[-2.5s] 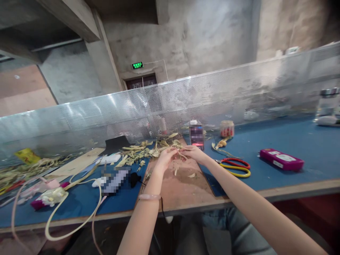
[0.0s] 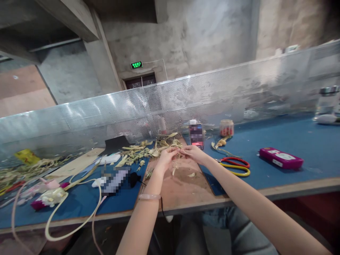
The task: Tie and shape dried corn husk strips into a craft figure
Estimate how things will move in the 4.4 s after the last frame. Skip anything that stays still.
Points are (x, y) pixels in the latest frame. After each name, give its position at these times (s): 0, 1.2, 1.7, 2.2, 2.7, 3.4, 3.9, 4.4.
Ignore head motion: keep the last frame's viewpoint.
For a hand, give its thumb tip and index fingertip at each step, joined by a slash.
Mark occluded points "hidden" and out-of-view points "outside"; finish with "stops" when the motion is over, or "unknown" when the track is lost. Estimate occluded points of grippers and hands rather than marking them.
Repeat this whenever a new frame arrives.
right hand: (180, 151)/(177, 150) (177, 154)/(175, 150) (177, 152)/(176, 150) (179, 149)/(178, 148) (183, 144)/(182, 143) (181, 145)/(180, 144) stops

